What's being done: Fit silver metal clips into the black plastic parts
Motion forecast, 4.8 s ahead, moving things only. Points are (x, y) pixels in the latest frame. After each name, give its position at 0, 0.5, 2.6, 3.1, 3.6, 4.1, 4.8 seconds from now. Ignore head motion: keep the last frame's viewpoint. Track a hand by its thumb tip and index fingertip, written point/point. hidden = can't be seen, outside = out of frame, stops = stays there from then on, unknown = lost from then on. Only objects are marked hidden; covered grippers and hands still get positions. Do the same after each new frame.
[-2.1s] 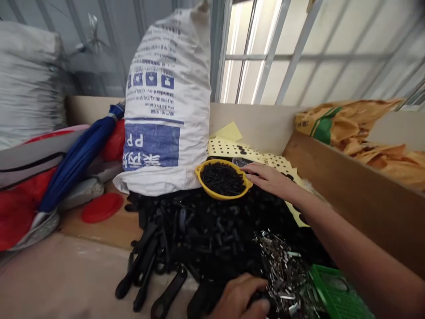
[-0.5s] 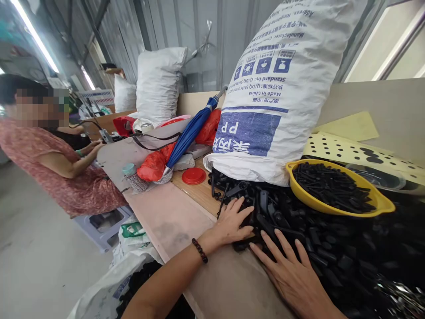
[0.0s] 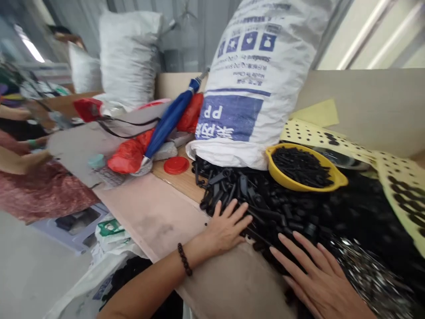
left hand: (247, 240)/(252, 219) outside unknown
right hand: (293, 270)/(272, 250) outside unknown

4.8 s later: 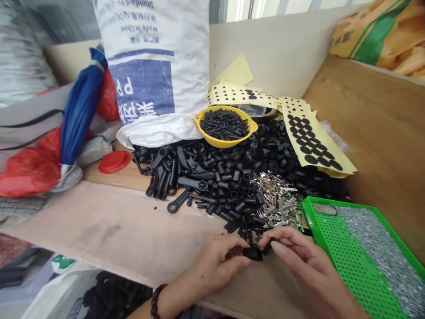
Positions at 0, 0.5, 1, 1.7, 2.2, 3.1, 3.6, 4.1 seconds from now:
black plastic cylindrical sleeve: (252, 254) (255, 257) (265, 264) (262, 272) hidden hidden hidden hidden
thin black plastic insert: (268, 247) (272, 256) (276, 265) (275, 274) hidden hidden hidden hidden
left hand: (248, 260)/(254, 256) (242, 262)/(250, 263) (251, 248)/(260, 248) (286, 238)/(274, 244) (283, 249)/(288, 258) (281, 250)/(285, 263) (274, 249)/(266, 252) (285, 254)/(280, 256)
right hand: (272, 244)/(265, 243) (270, 260)/(265, 268) (336, 201)/(334, 210) (305, 260)/(278, 248) (298, 252)/(284, 245) (300, 241)/(290, 246) unknown

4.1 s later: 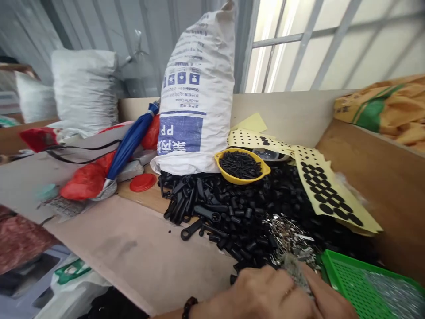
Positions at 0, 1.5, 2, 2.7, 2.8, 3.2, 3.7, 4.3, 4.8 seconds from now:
black plastic cylindrical sleeve: hidden hidden hidden hidden hidden outside (279, 318) outside outside
left hand: (297, 298)/(293, 300) (309, 309)/(308, 318) (306, 312)/outside outside outside outside (271, 315)/outside outside outside
right hand: (296, 280)/(277, 263) (293, 278)/(280, 273) (282, 282)/(270, 270) (319, 305)/(298, 285) (318, 305)/(295, 285) outside outside outside/(291, 318) outside/(277, 317)

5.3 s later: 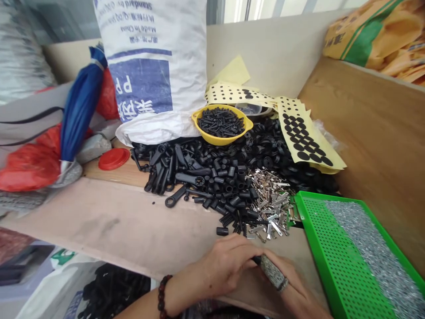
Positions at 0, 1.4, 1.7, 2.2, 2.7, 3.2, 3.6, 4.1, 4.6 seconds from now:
black plastic cylindrical sleeve: (257, 261) (248, 254) (250, 260) (255, 259) (257, 262) (256, 263) (248, 258) stops
black plastic cylindrical sleeve: (222, 231) (222, 231) (222, 231) (222, 231) (222, 231) (222, 231) (224, 232) (230, 232) (247, 236)
left hand: (253, 261)/(267, 256) (245, 258)/(255, 253) (251, 261)/(260, 259) (255, 257)/(265, 258) (251, 265)/(265, 259) (252, 265)/(258, 265) (223, 237)/(231, 232) (230, 238)/(237, 231) (251, 242)/(261, 236)
right hand: (265, 270)/(252, 256) (251, 270)/(242, 263) (268, 282)/(252, 273) (276, 286)/(250, 264) unknown

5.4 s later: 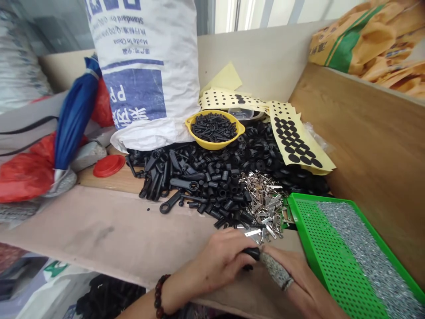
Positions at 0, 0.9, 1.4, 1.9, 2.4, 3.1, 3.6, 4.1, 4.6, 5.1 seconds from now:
black plastic cylindrical sleeve: (252, 253) (253, 266) (243, 252) (258, 240) (254, 230) (253, 251) stops
black plastic cylindrical sleeve: hidden hidden hidden hidden hidden hidden hidden hidden (256, 202) (268, 218)
thin black plastic insert: hidden hidden hidden hidden hidden (264, 231) (263, 232) (265, 219) (280, 215) (282, 216)
left hand: (256, 258)/(264, 254) (263, 271)/(265, 270) (246, 256)/(254, 254) (256, 245)/(260, 243) (254, 236)/(264, 231) (240, 246)/(244, 242) (226, 234)/(228, 238) (240, 217)/(244, 218) (252, 207)/(259, 204) (270, 217)/(268, 212)
right hand: (269, 267)/(260, 275) (273, 285)/(262, 287) (285, 281)/(248, 257) (279, 240)/(256, 238) (291, 247)/(264, 235) (289, 272)/(267, 263) (289, 246)/(267, 236) (288, 240)/(263, 225) (289, 213)/(283, 211) (305, 237)/(290, 224)

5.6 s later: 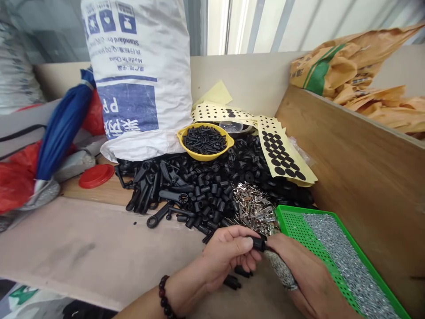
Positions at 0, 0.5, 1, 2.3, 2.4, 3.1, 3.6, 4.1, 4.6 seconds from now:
black plastic cylindrical sleeve: (257, 244) (255, 245) (255, 252) (254, 258) (253, 258) (253, 271) (256, 265) (256, 254) (251, 261)
left hand: (256, 239)/(259, 239) (260, 246)/(261, 244) (259, 250)/(261, 250) (257, 263)/(265, 263) (255, 262)/(261, 262) (258, 269)/(250, 263) (259, 262)/(253, 264) (254, 259)/(259, 261) (231, 249)/(232, 256)
right hand: (278, 262)/(262, 252) (271, 259)/(261, 272) (275, 278)/(248, 247) (269, 272)/(255, 272) (269, 275)/(256, 277) (266, 296)/(253, 283) (266, 276)/(256, 285) (293, 273)/(262, 243) (272, 254)/(248, 244)

